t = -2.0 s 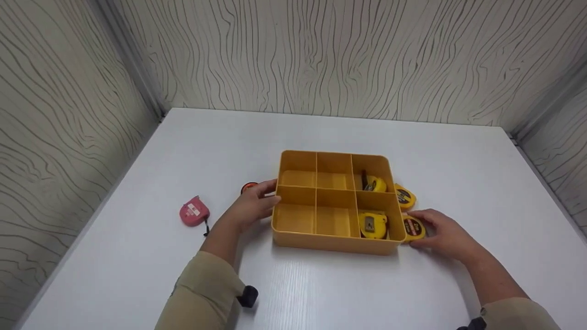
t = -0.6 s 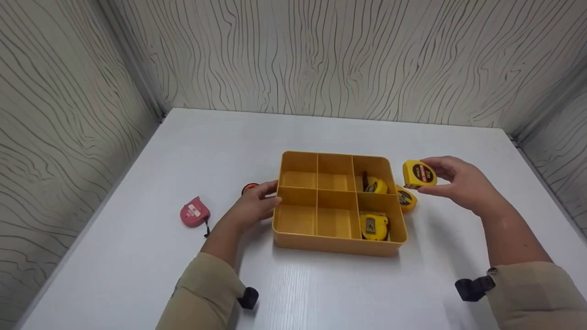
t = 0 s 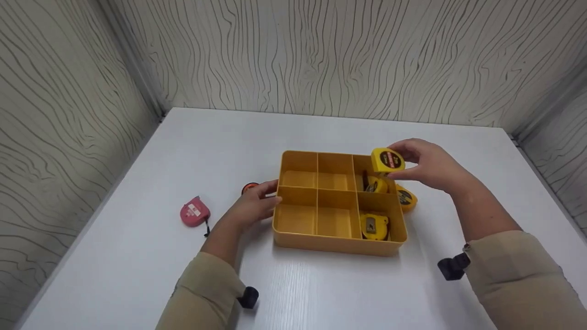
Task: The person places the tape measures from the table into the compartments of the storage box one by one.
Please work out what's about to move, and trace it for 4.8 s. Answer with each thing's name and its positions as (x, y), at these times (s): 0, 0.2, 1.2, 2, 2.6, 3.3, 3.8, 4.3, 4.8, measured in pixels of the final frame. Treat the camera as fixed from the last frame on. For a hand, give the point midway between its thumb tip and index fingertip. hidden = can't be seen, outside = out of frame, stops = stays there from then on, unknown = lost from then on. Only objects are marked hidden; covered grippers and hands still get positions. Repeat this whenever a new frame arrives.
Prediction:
yellow tape measure with red and black label: (388, 161) (373, 160) (336, 168) (334, 183) stops
right hand: (392, 172) (378, 170) (343, 179) (345, 175) (350, 171) (378, 164) (400, 166) (415, 176) (413, 196)

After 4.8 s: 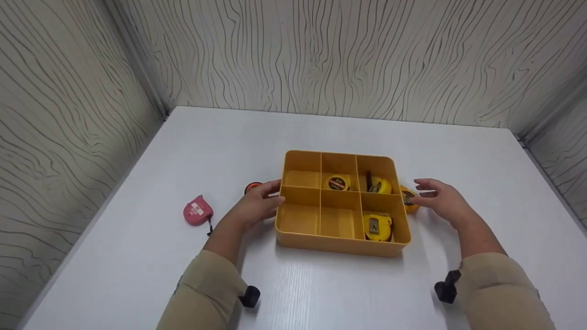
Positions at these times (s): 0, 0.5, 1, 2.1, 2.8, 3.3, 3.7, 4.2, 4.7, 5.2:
orange-yellow tape measure with dark gray label: (409, 200) (411, 199) (411, 198) (417, 182) (408, 165) (388, 168) (368, 178) (352, 193) (347, 201) (346, 204)
right hand: (417, 196) (412, 206) (413, 208) (423, 191) (414, 176) (393, 179) (374, 189) (360, 204) (354, 212) (353, 213)

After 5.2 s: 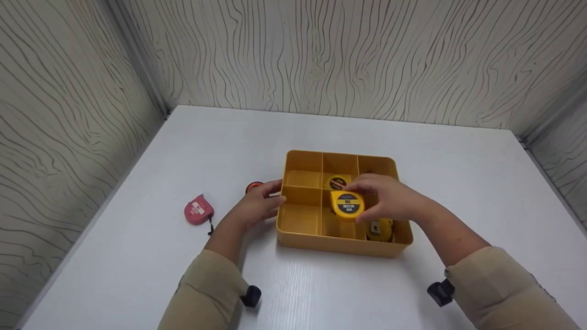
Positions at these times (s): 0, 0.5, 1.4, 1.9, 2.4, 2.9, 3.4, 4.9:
orange-yellow tape measure with dark gray label: (348, 204) (338, 227) stops
left hand: (294, 197) (294, 198) (294, 197) (294, 197) (294, 197) (294, 197) (294, 197) (268, 189)
right hand: (355, 214) (353, 211) (365, 200) (387, 192) (407, 187) (407, 194) (399, 201) (401, 202)

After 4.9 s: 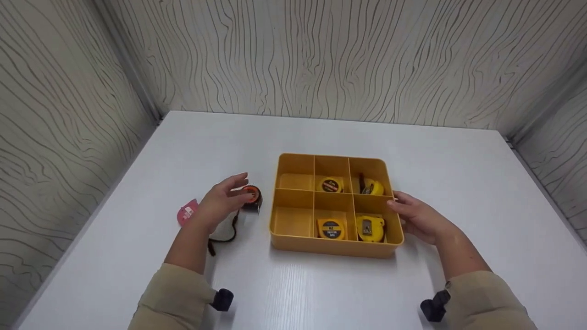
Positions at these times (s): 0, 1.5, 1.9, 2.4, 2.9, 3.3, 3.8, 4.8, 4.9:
black and orange tape measure: (250, 196) (252, 196) (253, 197) (252, 196) (255, 187) (257, 173) (261, 148) (277, 129) (280, 130)
left hand: (261, 192) (260, 204) (263, 207) (263, 205) (265, 197) (266, 184) (269, 160) (285, 140) (288, 141)

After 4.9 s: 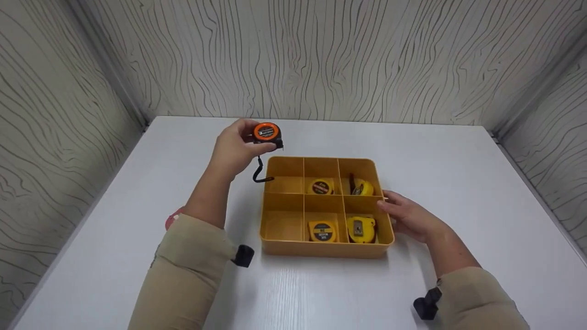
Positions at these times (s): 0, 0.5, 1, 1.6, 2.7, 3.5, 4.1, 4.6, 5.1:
black and orange tape measure: (267, 134) (271, 140) (280, 152) (282, 167) (283, 186) stops
left hand: (275, 145) (280, 151) (289, 162) (290, 177) (285, 176) (261, 167) (226, 175) (195, 191) (188, 210)

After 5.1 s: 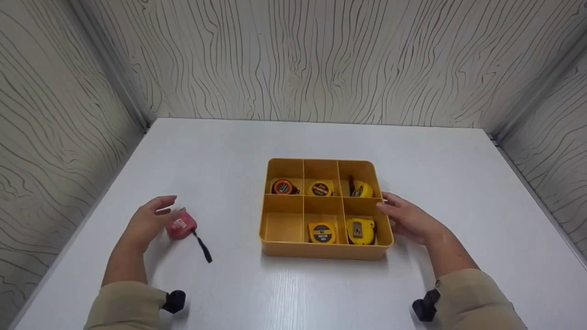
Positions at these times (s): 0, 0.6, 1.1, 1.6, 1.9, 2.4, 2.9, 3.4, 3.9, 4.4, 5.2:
pink tape measure: (181, 225) (181, 224) (182, 223) (181, 221) (181, 217) (193, 204) (207, 193) (226, 182) (247, 179) (270, 182) (278, 191)
left hand: (188, 211) (194, 225) (193, 227) (193, 225) (193, 220) (206, 208) (220, 199) (240, 189) (261, 187) (283, 191) (292, 198)

